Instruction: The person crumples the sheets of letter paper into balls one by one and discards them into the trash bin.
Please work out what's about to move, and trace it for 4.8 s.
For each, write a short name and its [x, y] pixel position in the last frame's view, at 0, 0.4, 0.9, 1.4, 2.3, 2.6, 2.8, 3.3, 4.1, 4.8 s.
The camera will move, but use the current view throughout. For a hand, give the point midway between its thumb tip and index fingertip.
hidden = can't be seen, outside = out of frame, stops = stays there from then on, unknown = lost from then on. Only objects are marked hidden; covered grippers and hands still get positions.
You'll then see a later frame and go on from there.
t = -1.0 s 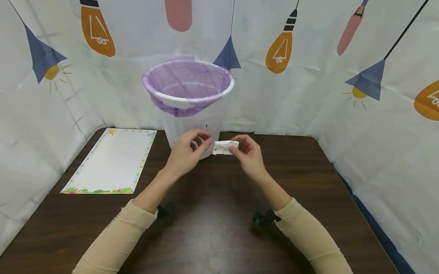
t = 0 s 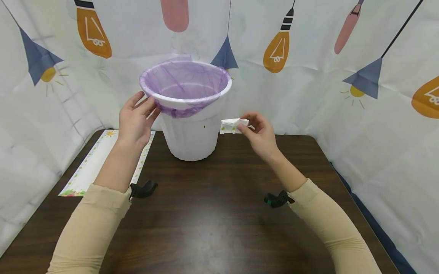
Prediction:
small crumpled letter paper: [233, 126] [235, 116] [230, 95] [214, 80] hidden hidden hidden hidden hidden hidden
white letter paper with colorful border: [103, 158] [103, 158] [103, 158] [103, 158] [103, 158] [103, 158] [103, 158] [103, 158] [103, 158] [122, 169]
left hand: [140, 92] [140, 88] [140, 87] [141, 89] [132, 93] [127, 111] [126, 124] [116, 142] [98, 159] [115, 178]
right hand: [233, 123] [235, 111] [229, 89] [213, 74] [217, 78] [229, 90] [233, 102] [234, 119] [230, 128] [228, 133]

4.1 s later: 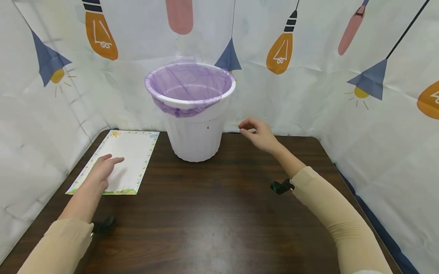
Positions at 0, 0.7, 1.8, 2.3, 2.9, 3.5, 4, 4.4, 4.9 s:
white letter paper with colorful border: [121, 162] [128, 166] [129, 172] [127, 177] [134, 190] [144, 199] [152, 205] [164, 210] [183, 207]
left hand: [104, 158] [120, 177] [103, 186] [96, 191] [94, 201] [112, 206] [122, 210] [133, 215] [153, 212]
right hand: [233, 129] [231, 133] [233, 137] [234, 139] [234, 142] [231, 144] [229, 150] [229, 151] [229, 154]

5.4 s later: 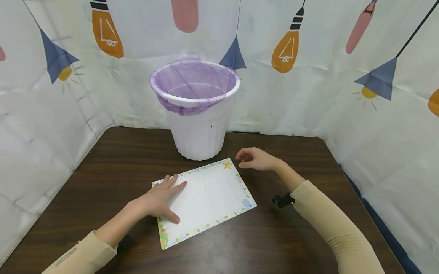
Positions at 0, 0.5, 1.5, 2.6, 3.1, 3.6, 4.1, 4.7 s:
white letter paper with colorful border: [203, 199] [211, 194] [213, 191] [213, 191] [214, 191] [214, 191] [213, 191] [215, 184]
left hand: [175, 204] [186, 200] [183, 210] [183, 212] unknown
right hand: [232, 163] [230, 170] [233, 169] [234, 172] stops

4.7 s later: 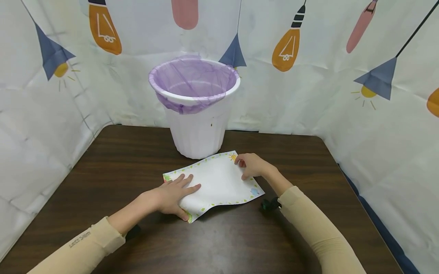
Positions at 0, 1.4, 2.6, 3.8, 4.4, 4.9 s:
white letter paper with colorful border: [214, 183] [214, 180] [226, 190] [229, 174] [227, 179] [224, 186]
left hand: [187, 204] [183, 201] [192, 208] [173, 181] [184, 182] [201, 176]
right hand: [232, 173] [231, 167] [242, 175] [247, 156] [245, 157] [231, 163]

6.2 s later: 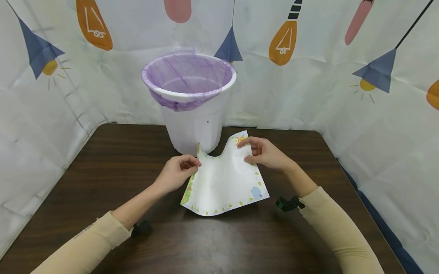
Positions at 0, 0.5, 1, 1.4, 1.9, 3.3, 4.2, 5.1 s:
white letter paper with colorful border: [222, 180] [227, 181] [226, 175] [225, 174] [224, 174] [220, 178] [218, 176] [213, 180]
left hand: [191, 170] [191, 173] [195, 169] [193, 166] [194, 165] [201, 165] [194, 166] [203, 165]
right hand: [235, 156] [241, 154] [239, 157] [242, 156] [240, 154] [223, 155] [223, 155] [216, 146]

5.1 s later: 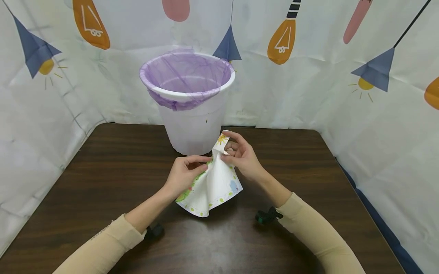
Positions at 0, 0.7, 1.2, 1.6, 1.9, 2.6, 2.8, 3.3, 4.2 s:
white letter paper with colorful border: [213, 180] [212, 178] [219, 175] [222, 175] [223, 170] [224, 171] [222, 168] [215, 157] [213, 166]
left hand: [202, 164] [202, 162] [204, 155] [207, 156] [207, 156] [208, 157] [205, 154] [194, 146] [196, 147]
right hand: [215, 146] [211, 153] [210, 157] [210, 154] [210, 153] [212, 145] [217, 141] [220, 145] [213, 155]

